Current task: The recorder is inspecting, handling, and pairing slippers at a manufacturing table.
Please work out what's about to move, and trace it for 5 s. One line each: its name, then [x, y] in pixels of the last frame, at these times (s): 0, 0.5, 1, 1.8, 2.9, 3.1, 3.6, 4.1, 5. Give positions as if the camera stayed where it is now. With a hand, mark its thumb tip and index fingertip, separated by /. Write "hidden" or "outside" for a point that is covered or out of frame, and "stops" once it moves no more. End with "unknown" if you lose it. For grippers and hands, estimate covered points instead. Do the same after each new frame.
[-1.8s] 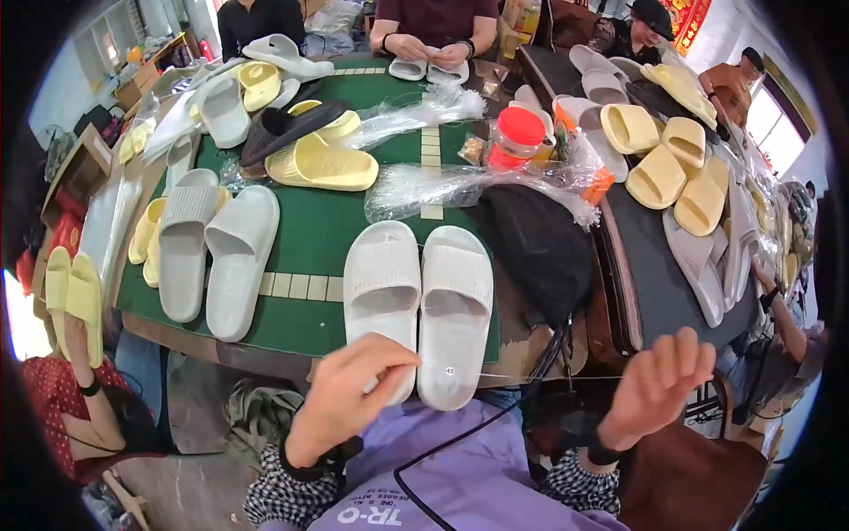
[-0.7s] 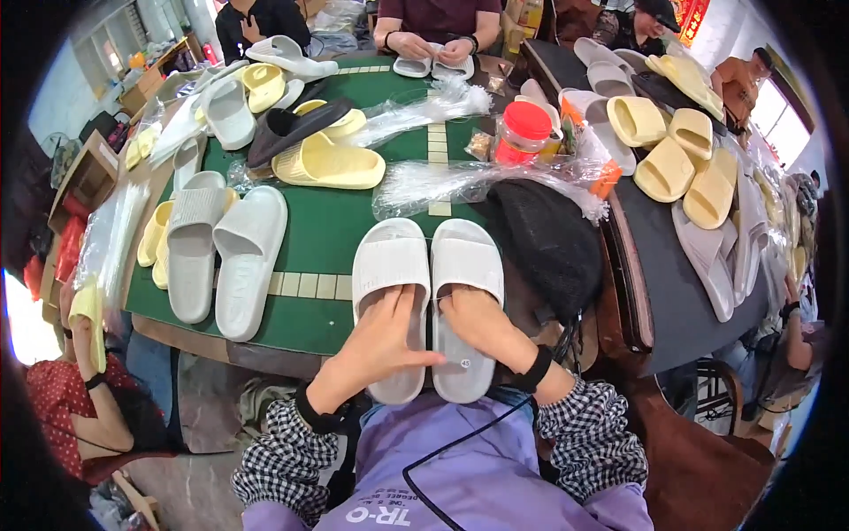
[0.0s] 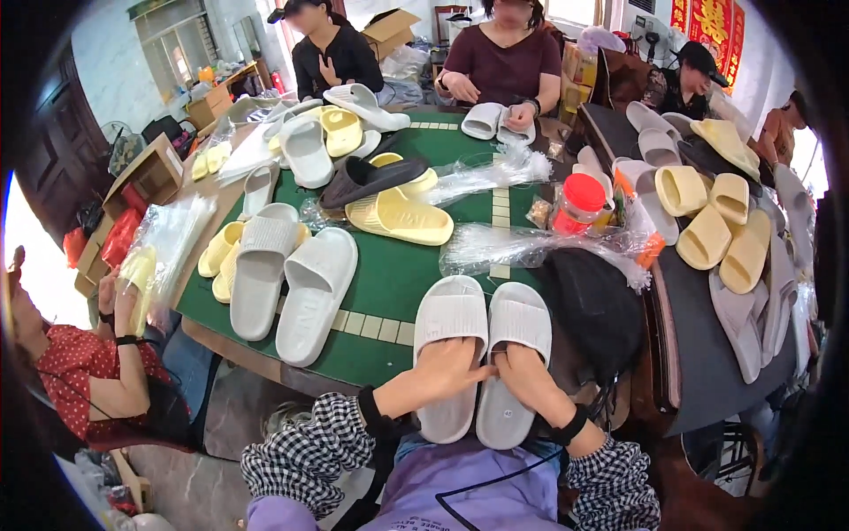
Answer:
thin clear plastic tie: [491, 329] [494, 294] [481, 273] [489, 291] [497, 290] [501, 284] [497, 291] stops
left hand: [492, 374]/[469, 341] [495, 370]/[462, 356] [498, 370]/[468, 349] [483, 369]/[471, 359] [494, 299]/[499, 289] [488, 290]/[492, 282] [487, 297]/[486, 292] [488, 298]/[488, 292] [481, 298]/[485, 294]
right hand: [498, 354]/[499, 352] [530, 332]/[525, 334] [498, 276]/[494, 273] [515, 284]/[511, 286] [506, 297]/[504, 286] [514, 292]/[512, 280] [515, 294]/[508, 281] [511, 296]/[507, 291] [506, 299]/[503, 290]

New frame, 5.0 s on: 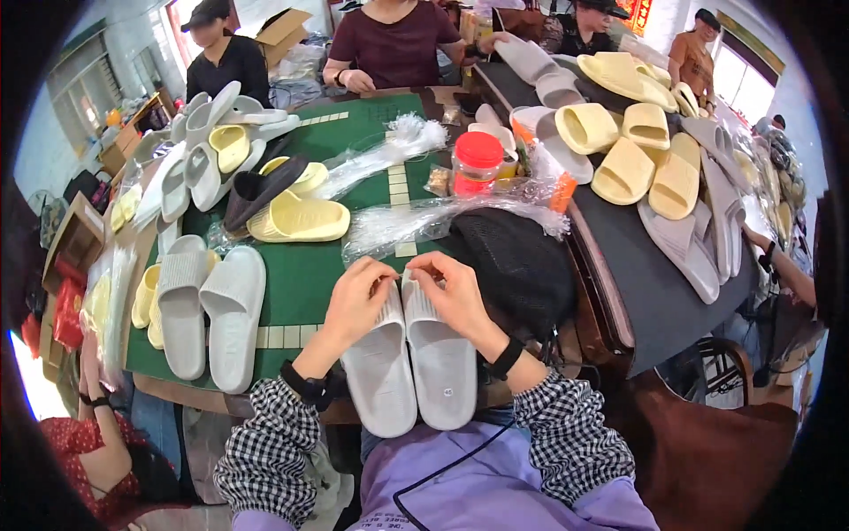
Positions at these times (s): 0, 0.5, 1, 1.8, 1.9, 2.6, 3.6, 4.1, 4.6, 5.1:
light grey slipper: [375, 356] [375, 356] [375, 341] [367, 340] [357, 334] [155, 245] stops
light grey slipper: [439, 348] [439, 348] [439, 348] [438, 346] [428, 355] [196, 248] [210, 262] stops
grey slipper: [681, 248] [681, 248] [681, 248] [661, 251] [659, 262] [681, 270] [681, 283] [670, 307] [545, 370] [400, 360]
grey slipper: hidden hidden hidden hidden hidden [679, 226] [664, 239] [653, 252] [512, 290] [439, 305]
left hand: [390, 283]/[394, 278] [409, 344]/[418, 294] [404, 364]/[421, 318] [418, 375]/[410, 342] [410, 376]/[401, 344] [193, 263]/[172, 240] [351, 363]/[340, 333] [361, 368]/[352, 338] [358, 373]/[349, 340] [336, 368]/[315, 335]
right hand: [416, 277]/[411, 269] [436, 255]/[424, 254] [765, 278]/[755, 263] [671, 262]/[676, 271] [675, 274]/[674, 274] [710, 265]/[714, 248] [691, 267]/[696, 249] [688, 284]/[690, 263] [556, 349]/[551, 311] [447, 353]/[446, 316]

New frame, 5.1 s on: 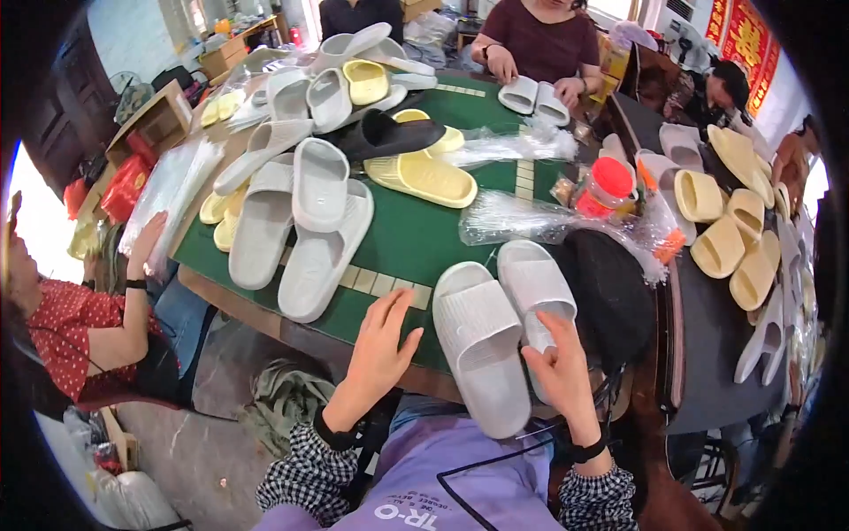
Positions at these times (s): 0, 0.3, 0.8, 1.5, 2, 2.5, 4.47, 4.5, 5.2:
grey slipper: [479, 345] [482, 346] [441, 324] [454, 325] [454, 315] [452, 314] [444, 287] [442, 279] [219, 160]
grey slipper: [541, 305] [539, 318] [514, 336] [517, 335] [517, 335] [517, 335] [494, 342] [485, 343] [272, 193]
yellow slipper: [755, 271] [755, 271] [755, 271] [755, 271] [753, 271] [754, 280] [709, 382] [708, 382] [679, 370]
yellow slipper: [746, 214] [746, 214] [746, 214] [746, 214] [746, 214] [758, 218] [715, 321] [715, 321] [708, 312]
left hand: [416, 332]/[411, 293] [465, 368]/[451, 349] [409, 325]/[403, 311] [413, 332]/[413, 306] [474, 378]/[491, 336] [480, 382]/[492, 340] [481, 360]/[474, 327] [471, 356]/[464, 327] [241, 207]/[232, 182]
right hand: [529, 353]/[541, 318] [577, 347]/[588, 321] [533, 380]/[557, 339] [573, 370]/[580, 341] [757, 248]/[764, 232] [769, 253]/[771, 242] [732, 356]/[726, 341] [732, 358]/[727, 342] [716, 367]/[717, 347]

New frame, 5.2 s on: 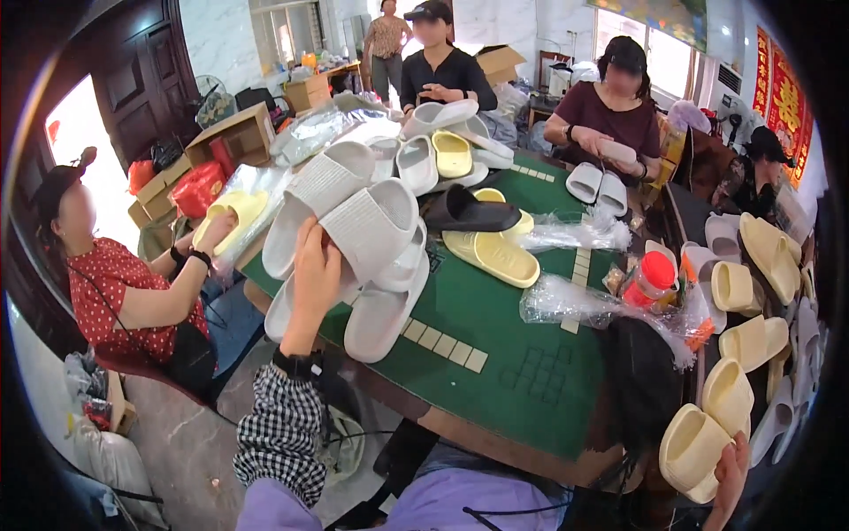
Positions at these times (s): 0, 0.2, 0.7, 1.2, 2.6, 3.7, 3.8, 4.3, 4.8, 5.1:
grey slipper: [318, 199] [336, 190] [333, 215] stops
grey slipper: [361, 242] [365, 217] [353, 221] stops
yellow slipper: [695, 451] [697, 444] [577, 420] [530, 395] [525, 372] [517, 368] stops
yellow slipper: [728, 396] [733, 389] [634, 378] [571, 392] [557, 395] stops
yellow slipper: [751, 341] [751, 341] [751, 341] [751, 341] [751, 341] [736, 330] [731, 331] [730, 343] [738, 415] [722, 434]
yellow slipper: [732, 288] [732, 288] [732, 288] [732, 288] [732, 288] [732, 288] [732, 288] [726, 294] [748, 365] [739, 386]
left hand: [330, 246]/[326, 222] [342, 224]/[342, 199] [421, 312]/[436, 288] [482, 419]/[494, 400] [514, 420]/[540, 384] [521, 425]/[539, 390] [522, 423]/[540, 389] [524, 424]/[542, 390] [525, 422]/[542, 389] [520, 417]/[540, 386]
right hand: [729, 446]/[733, 428] [730, 444]/[736, 422] [617, 461]/[625, 416] [589, 427]/[597, 398] [771, 352]/[768, 343] [742, 309]/[745, 302] [739, 310]/[742, 304] [740, 313]/[740, 312] [762, 387]/[759, 391] [744, 445]/[748, 428]

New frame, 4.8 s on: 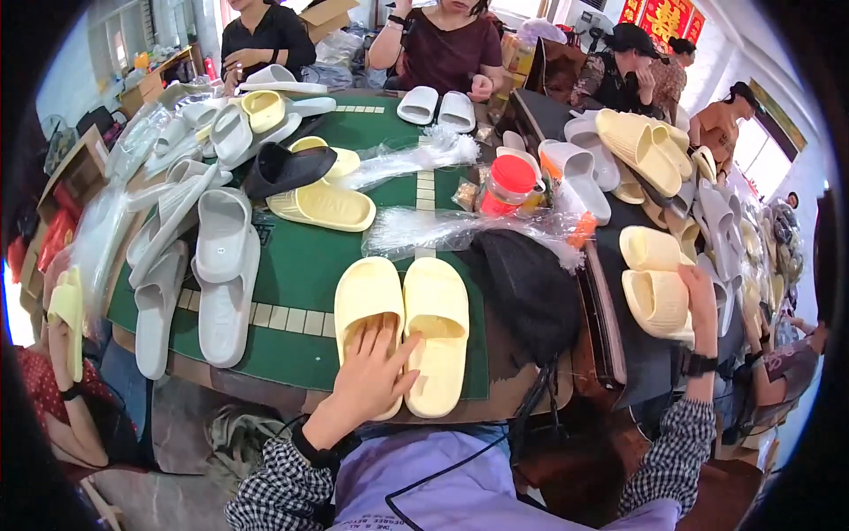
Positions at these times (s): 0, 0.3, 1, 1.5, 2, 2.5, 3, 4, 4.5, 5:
yellow slipper: [370, 328] [370, 325] [344, 319] [355, 314] [204, 259] [62, 319] [95, 316] [118, 304] stops
yellow slipper: [435, 336] [435, 336] [408, 344] [416, 353] [287, 270] [97, 283] [126, 305] [139, 310] stops
yellow slipper: [658, 303] [645, 324] [642, 332] [640, 334] [641, 326] [644, 322] [615, 341] [451, 416] [369, 357] [366, 352]
yellow slipper: [653, 252] [648, 275] [646, 280] [645, 284] [643, 279] [644, 275] [614, 284] [447, 318] [387, 296] [393, 304]
left hand: [415, 372]/[418, 333] [407, 368]/[415, 330] [372, 365]/[387, 332] [382, 364]/[395, 340] [256, 334]/[249, 305] [106, 326]/[85, 309] [119, 301]/[111, 298] [227, 325]/[226, 297] [272, 350]/[275, 326] [355, 390]/[346, 365]
right hand: [677, 270]/[674, 274] [677, 328]/[674, 311] [668, 310]/[672, 300] [661, 323]/[664, 308] [663, 317]/[667, 300] [670, 317]/[672, 303] unknown

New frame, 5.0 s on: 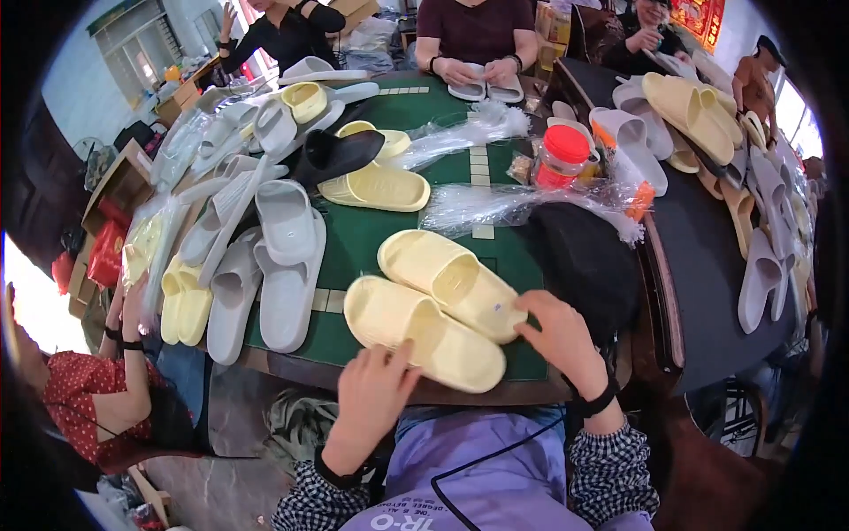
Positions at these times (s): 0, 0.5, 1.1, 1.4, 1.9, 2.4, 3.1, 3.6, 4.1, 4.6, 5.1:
yellow slipper: [424, 332] [395, 313] [439, 329] [441, 328] [442, 322] [446, 325] [446, 324] [449, 334] [415, 312] [451, 332] [452, 333]
yellow slipper: [451, 283] [461, 316] [510, 335] [516, 340] stops
thin clear plastic tie: hidden hidden hidden hidden hidden [593, 255] [571, 228] [563, 275] [523, 279] [533, 321] [535, 325]
left hand: [413, 371]/[404, 346] [393, 358]/[378, 320] [430, 381]/[426, 339] [435, 379]/[432, 344] [479, 395]/[487, 348] [493, 407]/[497, 354] [495, 411]/[498, 360] [461, 372]/[453, 324] [441, 363]/[439, 325] [500, 412]/[492, 357] [489, 401]/[494, 359]
right hand: [519, 329]/[517, 305] [508, 332]/[518, 289] [549, 351]/[548, 316] [592, 331]/[595, 288] [626, 329]/[618, 306] [686, 258]/[679, 237] [622, 213]/[612, 206] [628, 257]/[622, 245] [603, 304]/[588, 286] [580, 318]/[570, 300] [575, 323]/[568, 304]

